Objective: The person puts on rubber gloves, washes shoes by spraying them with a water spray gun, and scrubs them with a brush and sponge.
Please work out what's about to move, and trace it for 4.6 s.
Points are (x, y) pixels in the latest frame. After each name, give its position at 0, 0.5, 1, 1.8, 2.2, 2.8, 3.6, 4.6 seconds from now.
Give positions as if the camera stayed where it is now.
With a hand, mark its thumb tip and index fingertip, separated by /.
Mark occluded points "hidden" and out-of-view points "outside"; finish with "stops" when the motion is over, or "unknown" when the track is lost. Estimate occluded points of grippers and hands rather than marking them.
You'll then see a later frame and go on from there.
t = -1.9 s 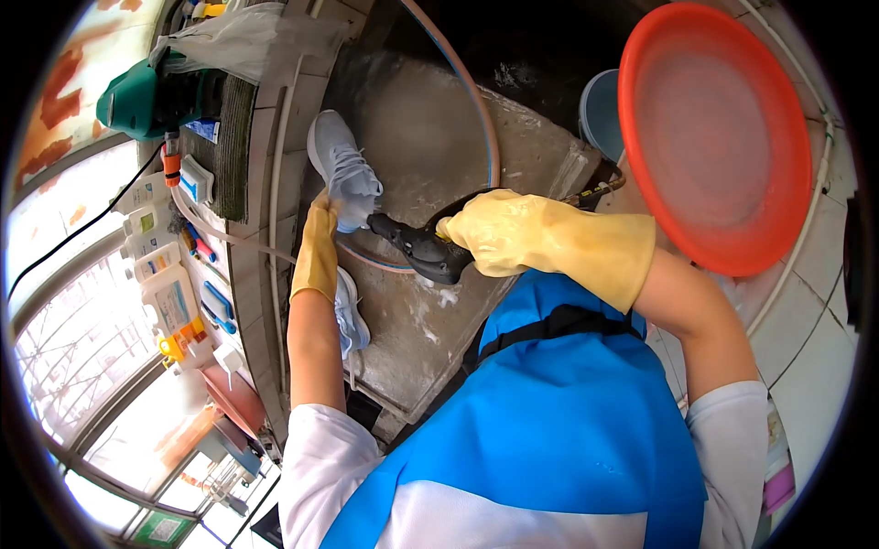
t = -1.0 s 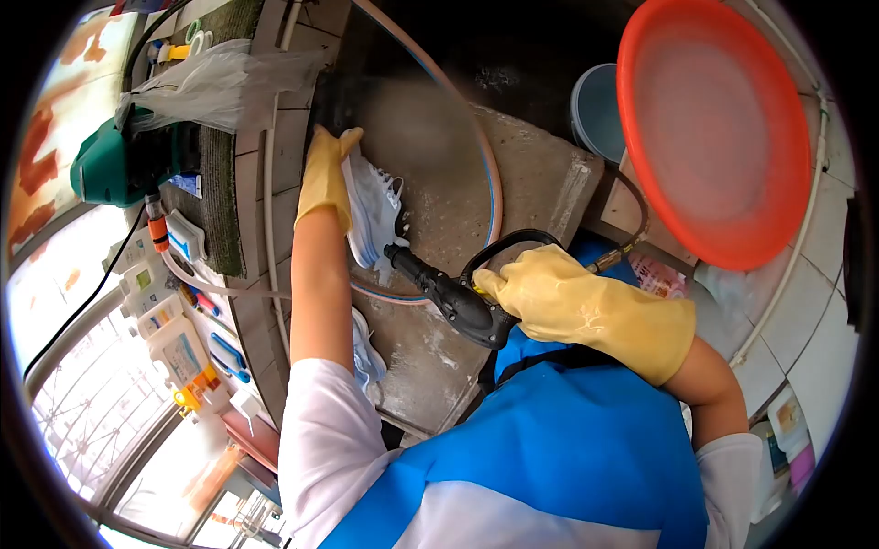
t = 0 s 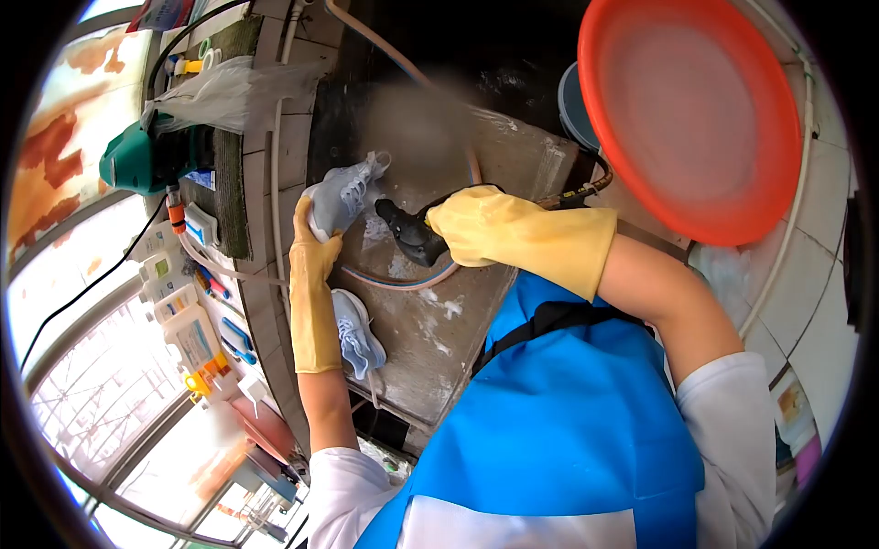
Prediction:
light blue sneaker: (341, 196) (335, 201) (332, 200) (331, 198) (330, 202) (315, 238) (316, 319) (351, 310)
black water spray gun: (413, 232) (419, 209) (410, 225) (409, 213) (418, 215) (430, 211) (419, 216) (423, 214)
left hand: (335, 236)/(303, 199) (319, 238)/(293, 204) (315, 239)/(287, 206) (318, 240)/(291, 208) (319, 241)/(290, 212) (288, 290)/(277, 253) (323, 369)/(293, 347) (341, 372)/(337, 344)
right hand: (481, 240)/(476, 234) (469, 228)/(466, 224) (470, 233)/(470, 232) (466, 231)/(469, 229) (475, 234)/(472, 231) (484, 220)/(458, 200) (458, 248)/(438, 206) (462, 254)/(448, 211)

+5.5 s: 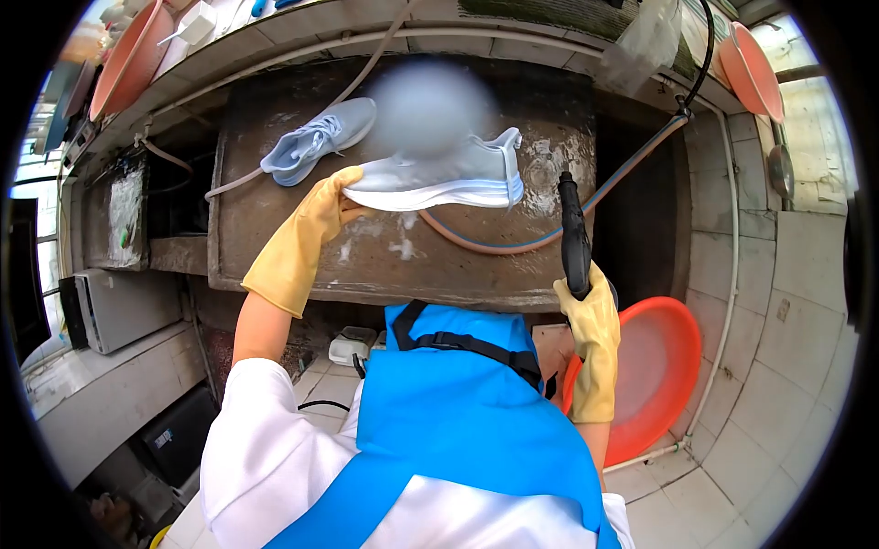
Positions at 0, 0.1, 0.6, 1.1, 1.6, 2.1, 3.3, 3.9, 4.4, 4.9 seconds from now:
light blue sneaker: (437, 176) (439, 176) (437, 154) (446, 161) (449, 164) (391, 161) (356, 206) (351, 231) (346, 218) (346, 218)
black water spray gun: (575, 242) (575, 242) (574, 241) (573, 240) (572, 240) (589, 218) (547, 197) stops
left hand: (354, 168)/(375, 172) (353, 174)/(372, 178) (363, 218)/(366, 187) (352, 184)/(374, 185) (350, 176)/(375, 185) (326, 198)/(343, 196) (309, 256)/(317, 242) (303, 265)/(293, 249) (275, 205)/(258, 184) (299, 189)/(300, 185)
right hand: (561, 288)/(577, 259) (564, 286)/(573, 273) (561, 283)/(570, 269) (558, 285)/(571, 261) (559, 286)/(572, 265) (581, 253)/(595, 230) (727, 103)/(735, 88) unknown

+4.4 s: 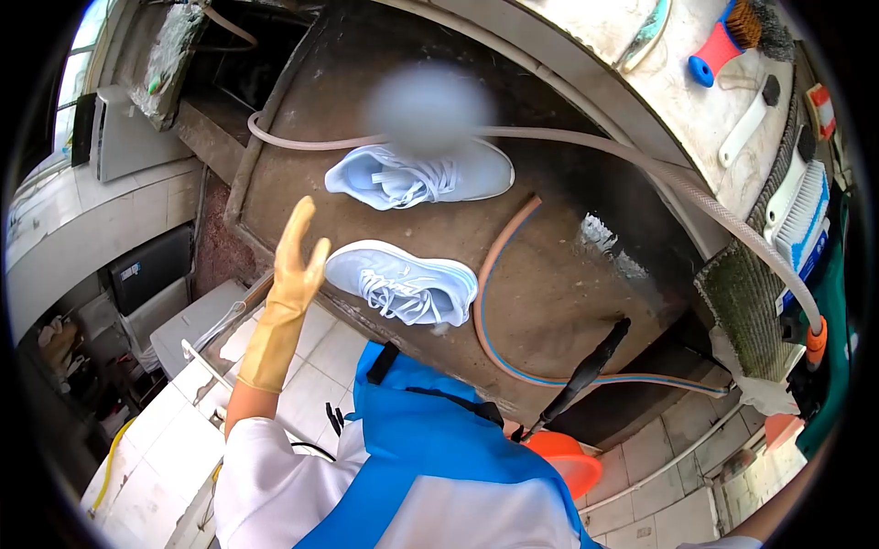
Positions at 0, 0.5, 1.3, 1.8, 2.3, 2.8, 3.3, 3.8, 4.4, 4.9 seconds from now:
light blue sneaker: (401, 284) (401, 284) (374, 252) (247, 207) (124, 153) (98, 103) (141, 70) stops
light blue sneaker: (420, 174) (414, 181) (365, 197) (232, 137) (172, 89) (150, 71) (140, 62) (149, 58) (143, 65) (143, 65)
left hand: (324, 243)/(311, 206) (363, 223)/(366, 217) (362, 220)/(372, 211) (203, 188)/(218, 168) (121, 146)/(128, 130) (91, 106)/(94, 98) (137, 63)/(140, 63) (145, 73)/(148, 63) unknown

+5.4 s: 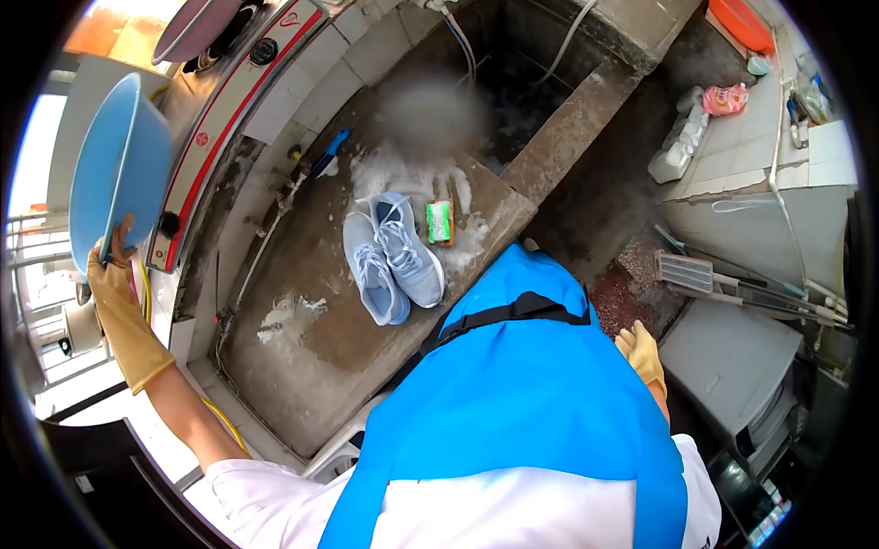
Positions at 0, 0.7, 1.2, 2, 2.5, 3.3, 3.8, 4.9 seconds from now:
light blue plastic basin: (121, 172) (501, 140) (558, 140) (557, 150) stops
blue-handled scrub brush: (330, 152) (330, 152) (330, 152) (330, 152) (335, 130) (445, 161) (539, 143) (554, 147)
left hand: (112, 237)/(117, 226) (476, 212)/(469, 205) (552, 193)/(546, 183) (355, 152)/(336, 142) (330, 128)/(324, 123) (430, 220)/(412, 216) (409, 227)/(378, 231) (391, 239)/(380, 241)
right hand: (641, 322)/(634, 325) (662, 271)/(658, 274) (679, 283)/(675, 287) (650, 267)/(648, 271) (613, 302)/(616, 303) (444, 165)/(443, 175) (548, 153)/(543, 159) (571, 155)/(562, 139)

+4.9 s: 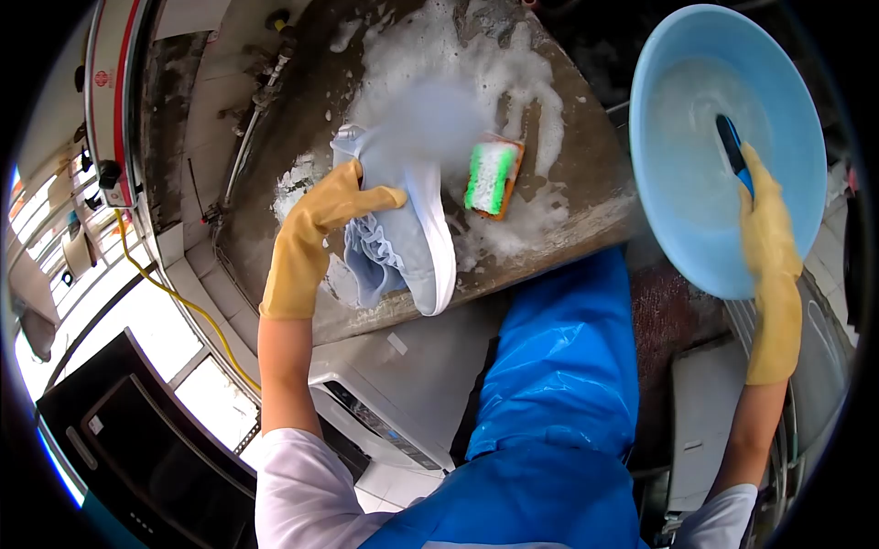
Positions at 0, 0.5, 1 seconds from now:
blue-handled scrub brush: (735, 154) (532, 166) (444, 163)
left hand: (399, 198)/(390, 180) (396, 172)/(390, 163) (412, 196)/(429, 176)
right hand: (750, 186)/(749, 146) (545, 204)/(563, 160) (446, 207)/(455, 157)

